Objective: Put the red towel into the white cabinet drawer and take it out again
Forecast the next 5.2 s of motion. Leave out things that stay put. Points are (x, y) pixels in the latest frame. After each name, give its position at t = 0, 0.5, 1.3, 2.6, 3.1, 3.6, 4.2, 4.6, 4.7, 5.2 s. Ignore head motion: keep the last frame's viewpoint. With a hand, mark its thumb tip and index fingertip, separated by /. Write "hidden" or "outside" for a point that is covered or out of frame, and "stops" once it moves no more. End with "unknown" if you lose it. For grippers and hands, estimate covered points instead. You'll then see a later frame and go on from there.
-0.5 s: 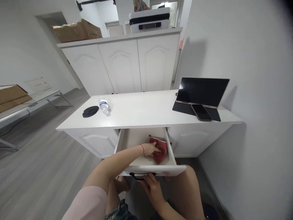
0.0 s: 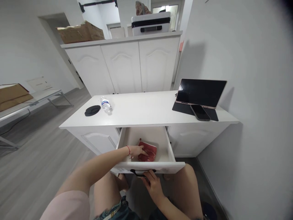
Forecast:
red patterned towel: (147, 152) (133, 151) (100, 139) (144, 143) (153, 144) (162, 144) (129, 143) (129, 155) (135, 158) (157, 157)
white drawer with black handle: (145, 166) (144, 167) (144, 156) (143, 149) stops
left hand: (138, 159)/(149, 156) (125, 161)/(136, 154) (99, 146)/(98, 138) (143, 152)/(148, 142) unknown
right hand: (143, 177)/(142, 176) (142, 177)/(142, 175) (142, 164)/(142, 164) (145, 157)/(143, 154) unknown

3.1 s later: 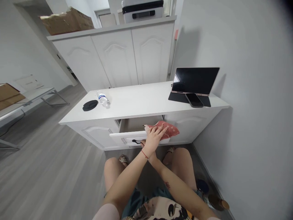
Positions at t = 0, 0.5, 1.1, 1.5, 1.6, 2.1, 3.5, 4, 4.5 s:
red patterned towel: (151, 131) (159, 131) (128, 133) (130, 144) (135, 146) (156, 143) (121, 142) (134, 144) (144, 146)
white drawer with black handle: (142, 137) (142, 137) (143, 137) (143, 137) (143, 137) (143, 137) (142, 136) (142, 134) (142, 128)

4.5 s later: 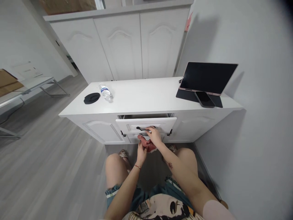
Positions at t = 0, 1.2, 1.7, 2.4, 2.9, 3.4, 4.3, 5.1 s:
red patterned towel: (147, 144) (141, 162) (145, 165) (140, 151) (134, 147) (142, 146) (142, 141) (155, 137)
white drawer with black handle: hidden (146, 135) (146, 135) (146, 134) (146, 138) (148, 148) stops
left hand: (146, 146)/(145, 141) (140, 163)/(139, 158) (143, 167)/(142, 161) (138, 152)/(138, 151) (133, 149)/(133, 150) (137, 152)/(137, 148) (143, 146)/(144, 140) (155, 144)/(157, 139)
right hand: (146, 131)/(145, 130) (148, 149)/(146, 144) (152, 164)/(147, 160) (148, 140)/(145, 134) (147, 144)/(146, 141) (148, 152)/(145, 152) (148, 159)/(145, 157) (149, 158)/(147, 159)

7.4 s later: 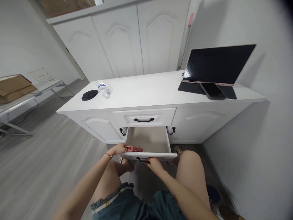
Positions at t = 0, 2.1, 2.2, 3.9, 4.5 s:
red patterned towel: (134, 149) (146, 147) (140, 146) (162, 150) (147, 152)
white drawer with black handle: (146, 157) hidden (147, 148) (146, 143) (146, 143)
left hand: (127, 150)/(130, 149) (145, 158)/(148, 152) (138, 157)/(142, 151) (158, 154)/(161, 150) (141, 155)/(144, 149)

